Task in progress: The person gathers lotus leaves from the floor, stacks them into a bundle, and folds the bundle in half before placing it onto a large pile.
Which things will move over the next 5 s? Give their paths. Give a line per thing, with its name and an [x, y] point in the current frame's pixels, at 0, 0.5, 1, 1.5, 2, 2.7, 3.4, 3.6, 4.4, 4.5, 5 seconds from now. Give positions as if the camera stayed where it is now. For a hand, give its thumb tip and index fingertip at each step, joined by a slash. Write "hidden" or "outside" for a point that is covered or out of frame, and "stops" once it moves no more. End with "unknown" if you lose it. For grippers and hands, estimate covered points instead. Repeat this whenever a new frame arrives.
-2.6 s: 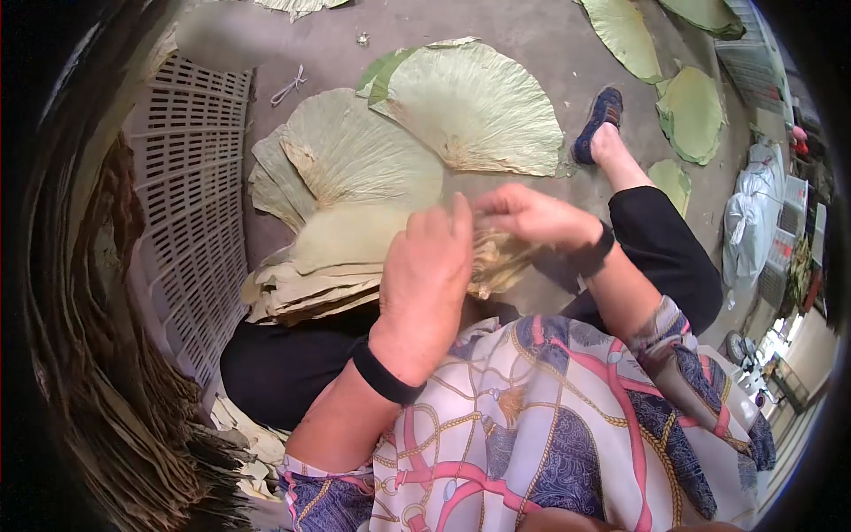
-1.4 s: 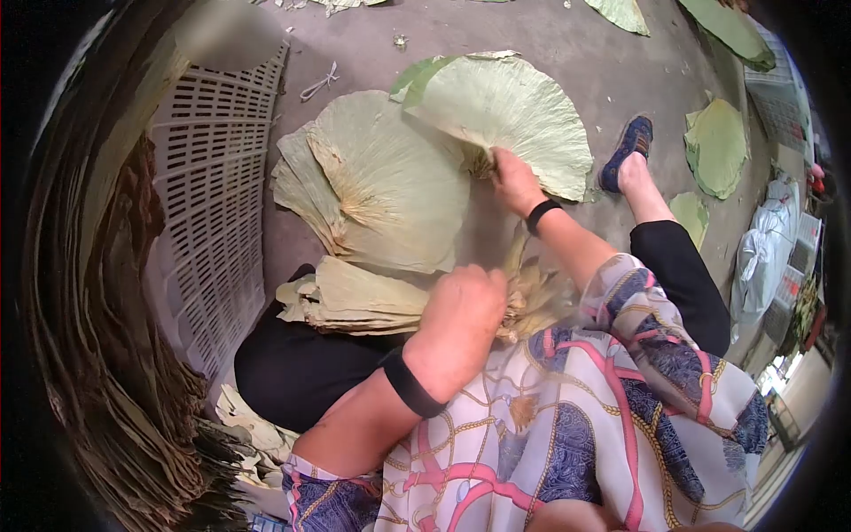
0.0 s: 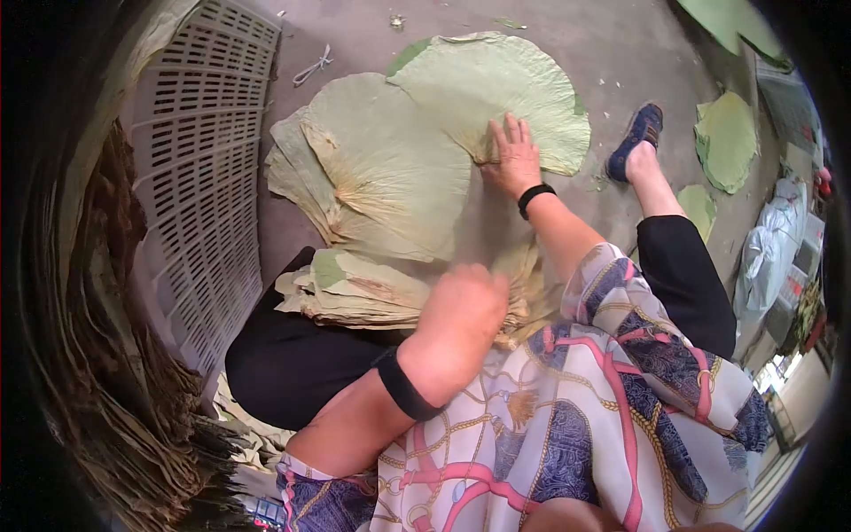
thick bundle of folded lotus leaves: [419, 295] [399, 308] [376, 315] [354, 309] [362, 293] [415, 287] [646, 209] [636, 302] [477, 209] [476, 202] [620, 276]
pale green fan-shaped lotus leaf: [492, 100] [499, 97] [389, 144] [397, 142] [432, 88] hidden hidden hidden hidden hidden hidden
small stack of yellowish lotus leaves: [372, 166] [372, 166] [372, 166] [315, 164] [355, 85] hidden hidden hidden hidden hidden hidden
left hand: [477, 305]/[485, 294] [467, 318]/[473, 307] [456, 331]/[459, 319] [441, 331]/[440, 322] [446, 311]/[447, 302] [479, 304]/[487, 295] [497, 304]/[489, 202] [497, 255]/[513, 209] [479, 281]/[507, 259] [480, 276]/[507, 254] [516, 219]/[535, 202]
right hand: [488, 167]/[493, 121] [493, 148]/[489, 133] [387, 208]/[383, 192] [353, 262]/[345, 253] [382, 180]/[368, 172] [504, 153]/[500, 150] [685, 247]/[671, 199] [761, 333]/[745, 277] [800, 325]/[739, 246] [790, 328]/[738, 256] unknown

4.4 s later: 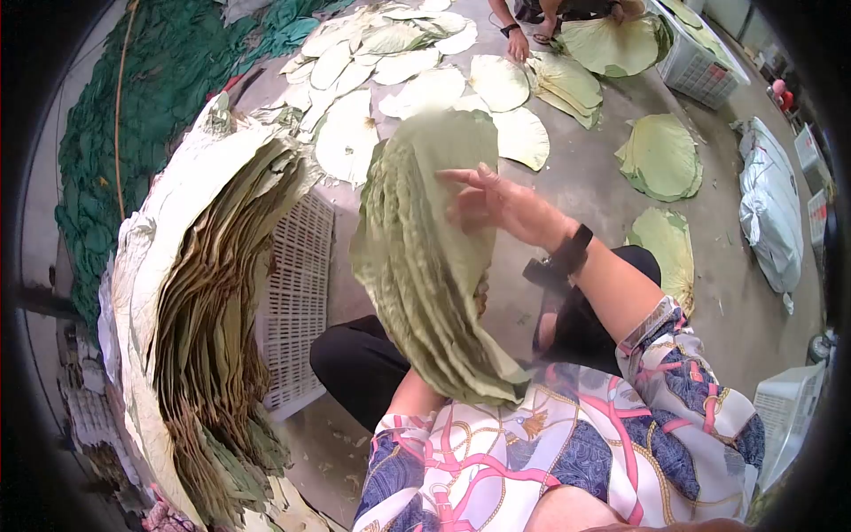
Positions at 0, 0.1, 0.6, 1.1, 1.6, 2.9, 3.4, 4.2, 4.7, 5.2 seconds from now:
thick bundle of folded lotus leaves: [425, 259] [426, 258] [465, 239] [473, 247] [474, 267] [490, 279] [501, 264] [460, 254] [460, 255] [461, 243]
left hand: [438, 298]/[458, 289] [439, 296]/[459, 289] [444, 258]/[463, 255] [435, 268]/[440, 259] [462, 277]/[462, 264] [452, 284]/[451, 275] [457, 265]/[455, 257] [457, 264]/[446, 236] [461, 264]/[445, 235] [475, 236]/[475, 225]
right hand: [484, 164]/[443, 180] [477, 170]/[443, 182] [509, 142]/[482, 143] [490, 212]/[472, 158] [482, 261]/[461, 201] [501, 238]/[481, 204] [511, 241]/[508, 226] [485, 281]/[493, 263] [470, 263]/[477, 249] [487, 254]/[484, 244]

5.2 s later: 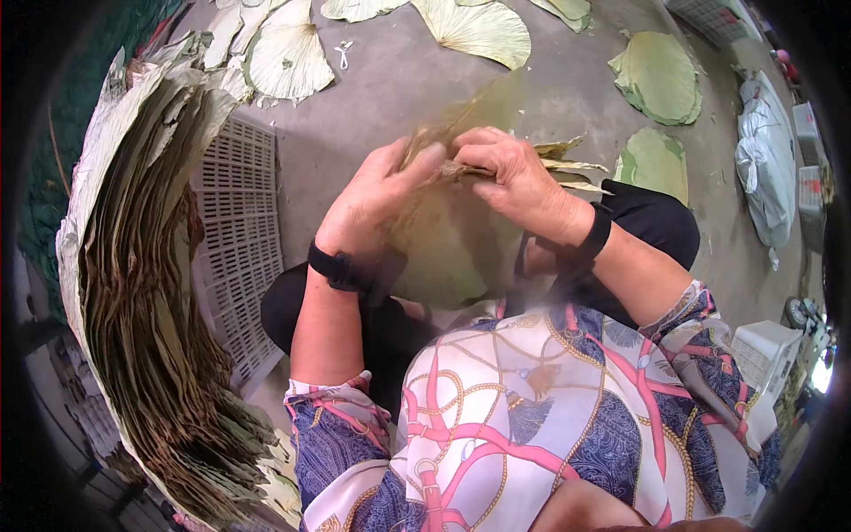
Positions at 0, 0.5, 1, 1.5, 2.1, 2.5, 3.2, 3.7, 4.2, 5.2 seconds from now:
thick bundle of folded lotus leaves: [432, 173] [414, 130] [459, 196] [464, 182] [470, 195] [462, 189] [452, 184] [448, 187] [447, 193] [473, 116]
thin bunch of olive lotus leaves: [512, 173] [519, 150] [535, 37] hidden hidden hidden hidden hidden hidden hidden
left hand: [454, 167]/[451, 147] [401, 149]/[391, 121] [451, 206]/[473, 189] [442, 195]/[466, 168] [452, 192]/[465, 157] [440, 185]/[452, 148] [450, 194]/[439, 106] [463, 197]/[451, 149] [459, 190]/[459, 155] [369, 136]/[395, 132]
right hand: [469, 186]/[464, 172] [522, 144]/[508, 123] [591, 76]/[590, 55] [496, 169]/[487, 154] [494, 181]/[480, 166] [499, 193]/[475, 171] [482, 171]/[482, 165] [511, 67]/[485, 60] [525, 58]/[479, 62] [623, 45]/[547, 41]

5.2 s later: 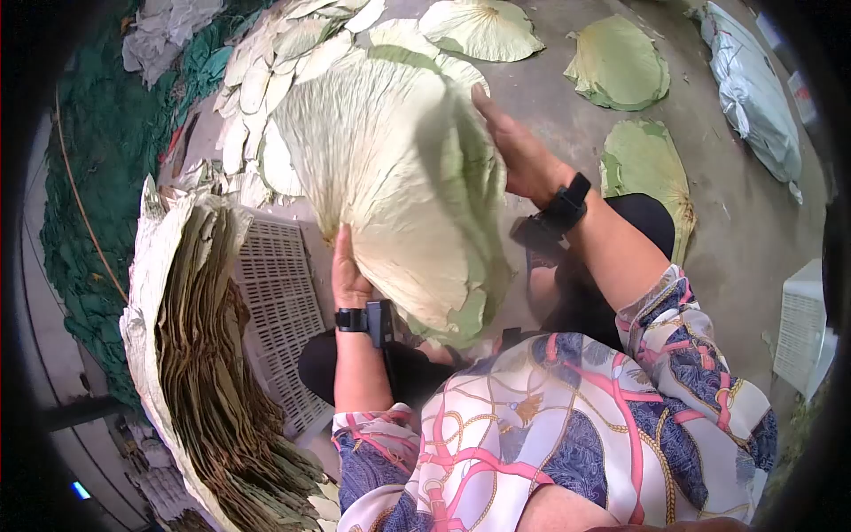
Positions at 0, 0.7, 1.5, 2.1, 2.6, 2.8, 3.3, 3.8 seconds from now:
thick bundle of folded lotus leaves: [406, 193] [396, 236] [418, 217] [424, 232] [415, 249] [421, 252] [412, 258] [419, 247]
left hand: [346, 227]/[369, 216] [422, 249]/[443, 235] [400, 255]/[416, 241] [401, 265]/[393, 270] [397, 253]/[424, 249] [400, 253]/[427, 249] [380, 257]/[414, 245] [418, 248]/[407, 236]
right hand: [478, 87]/[436, 110] [437, 131]/[404, 149] [409, 150]/[402, 165] [446, 222]/[437, 213] [445, 256]/[421, 239] [460, 263]/[437, 242] [450, 271]/[434, 248] [426, 269]/[428, 264]

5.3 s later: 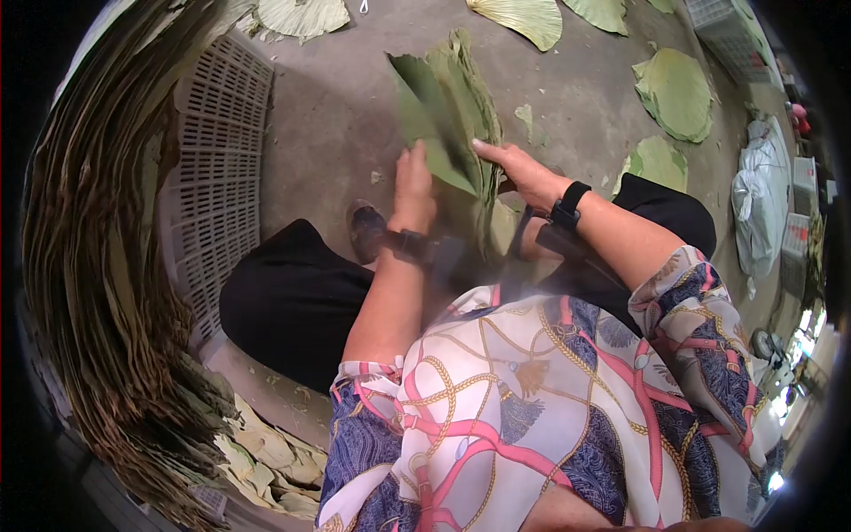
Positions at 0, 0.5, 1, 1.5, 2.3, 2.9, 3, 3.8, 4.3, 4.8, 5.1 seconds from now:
thick bundle of folded lotus leaves: [459, 133] [461, 125] [462, 136] [460, 140] [470, 132] [466, 128] [464, 126] [453, 135] [446, 140] [448, 150] [455, 144]
left hand: [420, 142]/[433, 138] [469, 136]/[463, 127] [444, 138]/[451, 143] [419, 135]/[424, 140] [441, 126]/[461, 133] [485, 131]/[466, 119] [477, 128]/[459, 119] [456, 145]/[443, 135] [426, 145]/[439, 145] [432, 137]/[445, 137] [437, 137]/[440, 140]
right hand: [473, 145]/[464, 154] [454, 167]/[454, 153] [461, 155]/[452, 158] [488, 149]/[492, 160] [487, 136]/[481, 149] [474, 143]/[463, 149] [472, 143]/[459, 146] [479, 129]/[451, 148] [478, 130]/[462, 154] [463, 157]/[465, 141] [479, 152]/[466, 152]

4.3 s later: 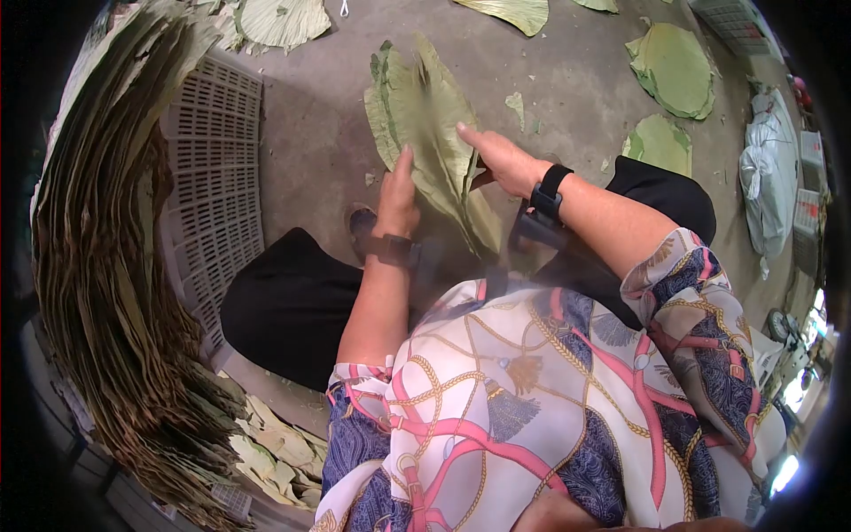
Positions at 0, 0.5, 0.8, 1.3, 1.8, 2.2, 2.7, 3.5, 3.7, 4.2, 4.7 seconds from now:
thick bundle of folded lotus leaves: [428, 140] [429, 149] [437, 143] [443, 146] [440, 140] [444, 140] [450, 136] [436, 133] [431, 136] [430, 136] [432, 148]
left hand: [406, 147]/[422, 144] [412, 138]/[428, 136] [418, 137]/[425, 139] [434, 135]/[436, 134] [437, 144]/[434, 136] [433, 146]/[433, 139] [445, 146]/[441, 139] [428, 150]/[435, 150] [425, 145]/[432, 149] [427, 138]/[421, 146] [433, 131]/[444, 135]
right hand: [458, 127]/[447, 151] [439, 157]/[446, 139] [459, 150]/[448, 150] [457, 147]/[451, 150] [458, 153]/[451, 141] [467, 147]/[454, 140] [470, 147]/[469, 142] [469, 129]/[460, 120] [457, 137]/[451, 133] [443, 136]/[443, 136] [434, 174]/[442, 137]

